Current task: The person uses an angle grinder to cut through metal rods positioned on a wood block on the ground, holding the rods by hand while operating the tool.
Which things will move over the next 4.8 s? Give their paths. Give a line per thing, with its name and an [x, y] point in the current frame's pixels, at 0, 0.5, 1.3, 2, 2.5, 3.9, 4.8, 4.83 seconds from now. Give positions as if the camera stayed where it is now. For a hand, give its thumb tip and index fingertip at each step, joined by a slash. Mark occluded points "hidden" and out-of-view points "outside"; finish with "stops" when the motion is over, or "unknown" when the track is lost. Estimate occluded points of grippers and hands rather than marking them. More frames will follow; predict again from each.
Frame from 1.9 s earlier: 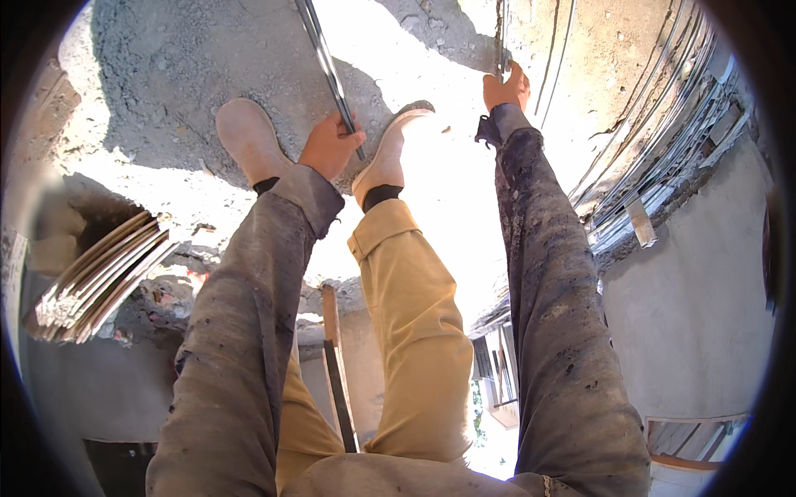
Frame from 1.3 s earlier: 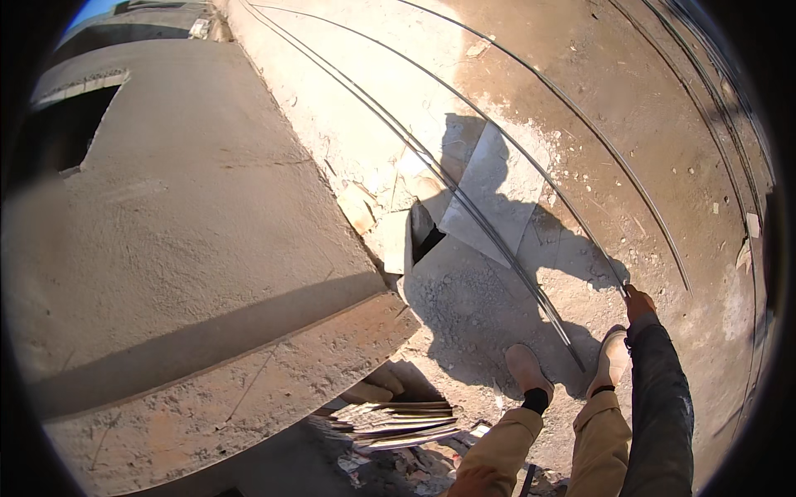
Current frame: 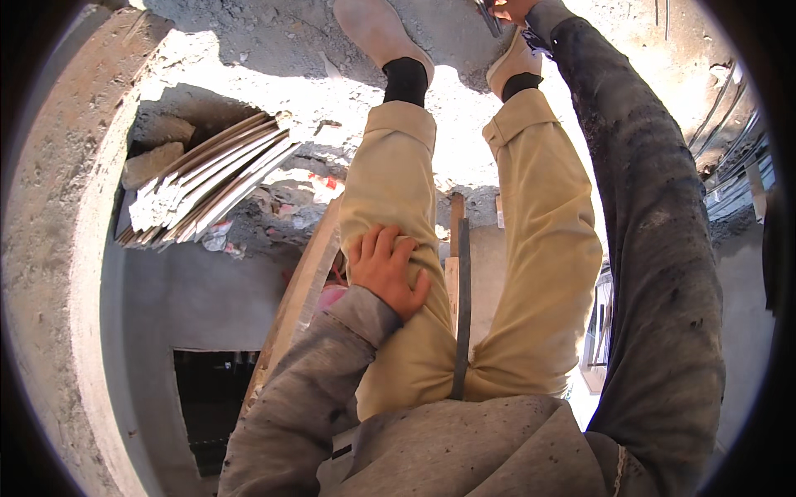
left hand: [419, 273]/[414, 244] [416, 274]/[410, 244] [417, 273]/[412, 245] [415, 272]/[410, 244] [405, 256]/[389, 219] unknown
right hand: [489, 11]/[486, 6] [491, 17]/[491, 7] [487, 16]/[488, 12] [491, 17]/[493, 5] [532, 36]/[541, 9] unknown

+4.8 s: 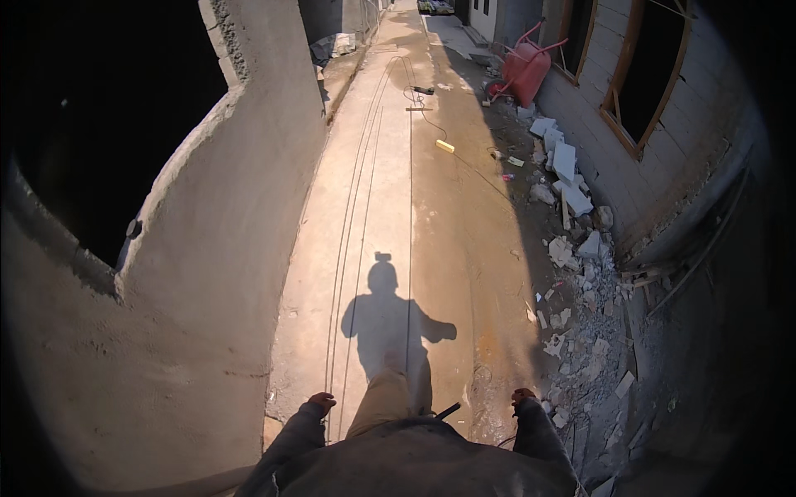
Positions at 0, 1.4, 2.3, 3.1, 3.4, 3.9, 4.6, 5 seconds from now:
straight steel rod: [410, 261] [410, 261] [410, 261] [410, 261] [410, 261] [410, 105] stops
left hand: [343, 400]/[340, 396] [369, 164]/[367, 165] [376, 116]/[372, 122] [379, 78]/[378, 82] [374, 92]/[372, 94] [361, 107]/[357, 107] stops
right hand: [518, 396]/[521, 392] [422, 171]/[418, 173] [409, 90]/[409, 92] [406, 68]/[406, 71] [417, 93]/[417, 95] [418, 121]/[419, 123] stops

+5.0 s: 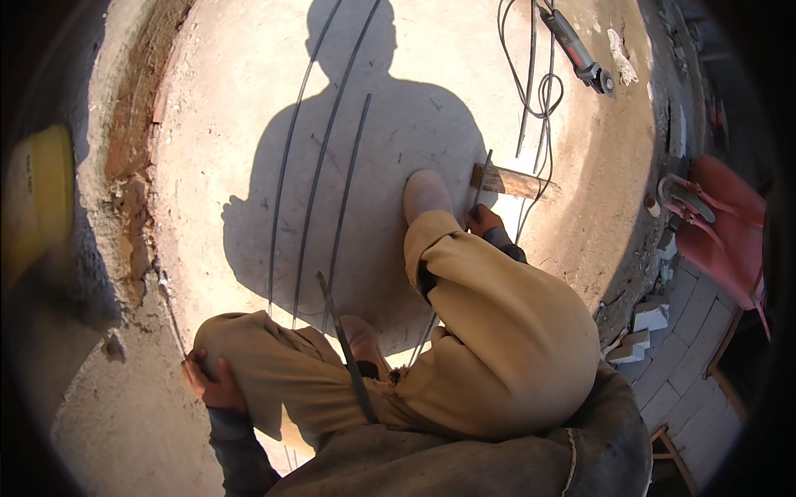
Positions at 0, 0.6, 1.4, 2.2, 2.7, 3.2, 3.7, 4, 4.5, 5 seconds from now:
straight steel rod: [342, 209] [342, 209] [342, 209] [342, 209] [339, 166] [331, 164] [327, 165] [325, 162] [316, 162] [309, 164]
long bent steel rod: [284, 162] [284, 162] [284, 162] [290, 161] [310, 166] [314, 166] [318, 162] [318, 161] [309, 160] [303, 161]
long bent steel rod: [320, 162] [320, 162] [320, 162] [314, 163] [314, 164] [315, 162] [317, 162] [318, 159] [309, 158] [304, 160]
straight steel rod: [475, 203] [444, 219] stops
wood block: [514, 184] [508, 180] [442, 83] [437, 89] [437, 89] [437, 89] [437, 89] [437, 89] [436, 87] [394, 103]
left hand: [218, 363]/[201, 351] [209, 345]/[197, 338] [353, 207]/[341, 189] [320, 180]/[285, 169] [340, 187]/[311, 175] [334, 190]/[314, 183] [330, 186]/[316, 181] [325, 187]/[316, 181] [312, 187]/[307, 183] [308, 186]/[304, 182]
right hand: [464, 220]/[471, 214] [493, 190]/[490, 162] [506, 91]/[499, 103] [368, 161]/[364, 162] [360, 159]/[351, 157] [355, 160]/[345, 158] [345, 156]/[339, 156] [340, 155]/[335, 155] [450, 96]/[448, 85] [441, 123]/[436, 93]

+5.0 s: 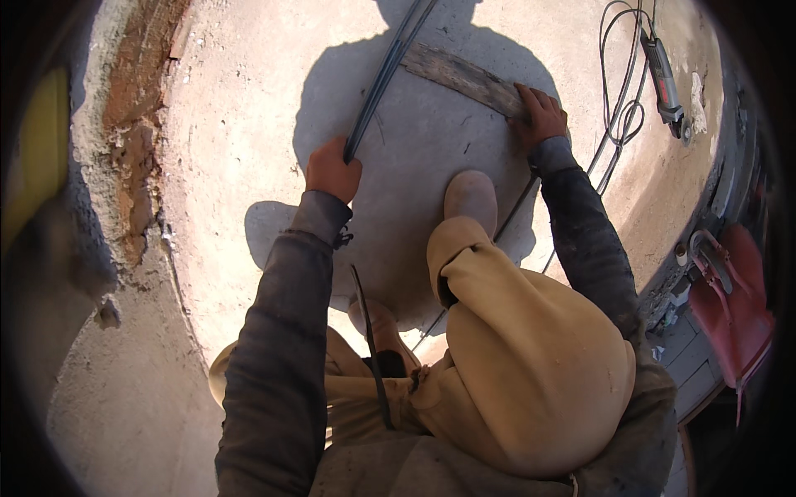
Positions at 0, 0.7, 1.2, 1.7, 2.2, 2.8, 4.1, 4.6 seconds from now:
straight steel rod: [358, 134] [367, 132] [369, 125] [369, 121] [314, 261] stops
long bent steel rod: [353, 132] [351, 126] [347, 125] [354, 114] outside stops
long bent steel rod: [356, 133] [355, 127] [352, 126] [357, 116] [559, 18] stops
wood block: [470, 81] [383, 62] [383, 61] [370, 77] [381, 79] stops
corded angle grinder: [664, 84] [664, 84] [664, 84] [664, 84] [664, 84] [664, 84] [671, 67] [557, 26]
left hand: [352, 158]/[347, 152] [376, 152]/[351, 140] [375, 132]/[357, 135] [372, 130]/[360, 137] [277, 200]/[271, 184] [285, 211]/[282, 194] [526, 137]/[515, 112] [561, 154]/[529, 103]
right hand: [516, 118]/[520, 83] [436, 87]/[440, 53] [438, 87]/[438, 54] [423, 111]/[424, 73] [553, 219]/[570, 193] [611, 176]/[613, 168] [675, 72]/[647, 59] [575, 22]/[513, 12]

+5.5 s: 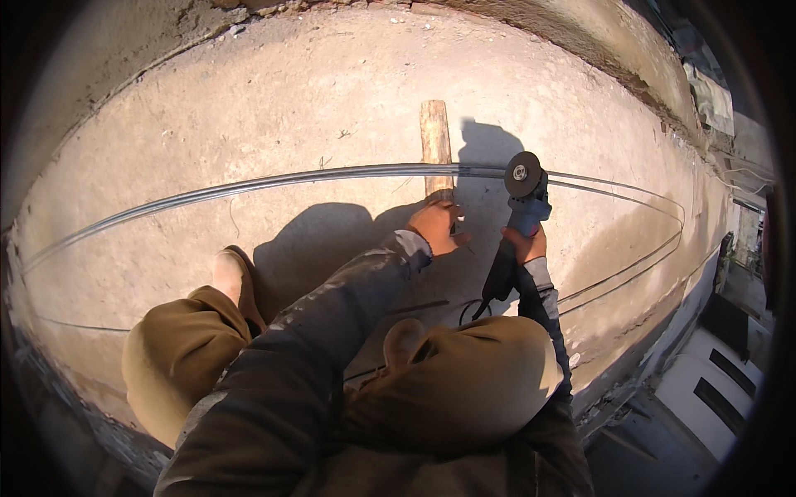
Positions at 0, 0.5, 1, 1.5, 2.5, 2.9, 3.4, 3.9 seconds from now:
long bent steel rod: [398, 165] [358, 169] [354, 169] [351, 171] [347, 172] [346, 173] [357, 168] [357, 168]
long bent steel rod: [398, 173] [357, 176] [353, 176] [350, 177] [344, 177] [341, 178] [356, 176] [356, 176]
corded angle grinder: [522, 217] [505, 203] [502, 202] [503, 202] [502, 205] [503, 206] [530, 202] [531, 208]
left hand: [458, 235]/[458, 215] [403, 175]/[407, 169] [407, 174]/[409, 172] [406, 173]/[408, 172] [406, 173]/[407, 170] [403, 175]/[408, 166] [499, 270]/[488, 247] [497, 278]/[485, 248]
right hand: [506, 230]/[517, 219] [492, 220]/[509, 206] [489, 219]/[505, 202] [489, 220]/[506, 202] [490, 225]/[507, 206] [492, 226]/[506, 211] [528, 205]/[517, 199] [535, 207]/[521, 197]

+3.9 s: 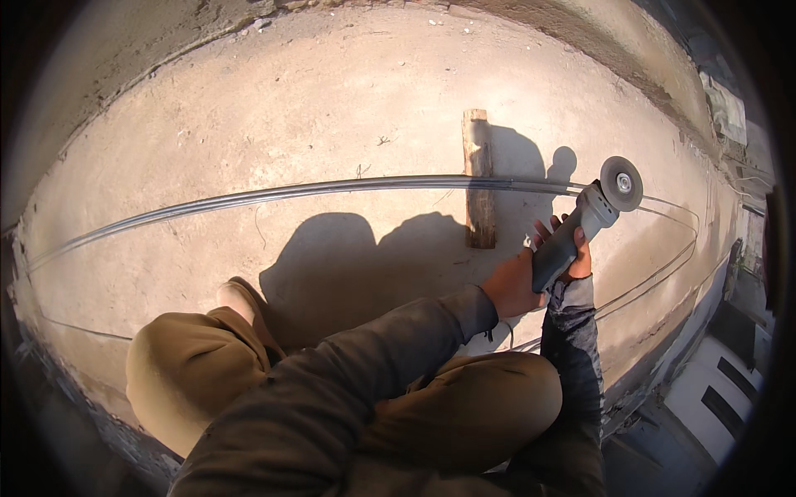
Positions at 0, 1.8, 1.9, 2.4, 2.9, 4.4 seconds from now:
long bent steel rod: [398, 185] [388, 207] [389, 213] stops
corded angle grinder: [578, 227] [544, 254] [542, 254] stops
left hand: [542, 296]/[530, 266] [429, 211]/[420, 210] [430, 214]/[419, 215] [432, 216]/[424, 214] stops
right hand: [581, 227]/[564, 214] [530, 274]/[539, 261] [528, 276]/[538, 260] stops

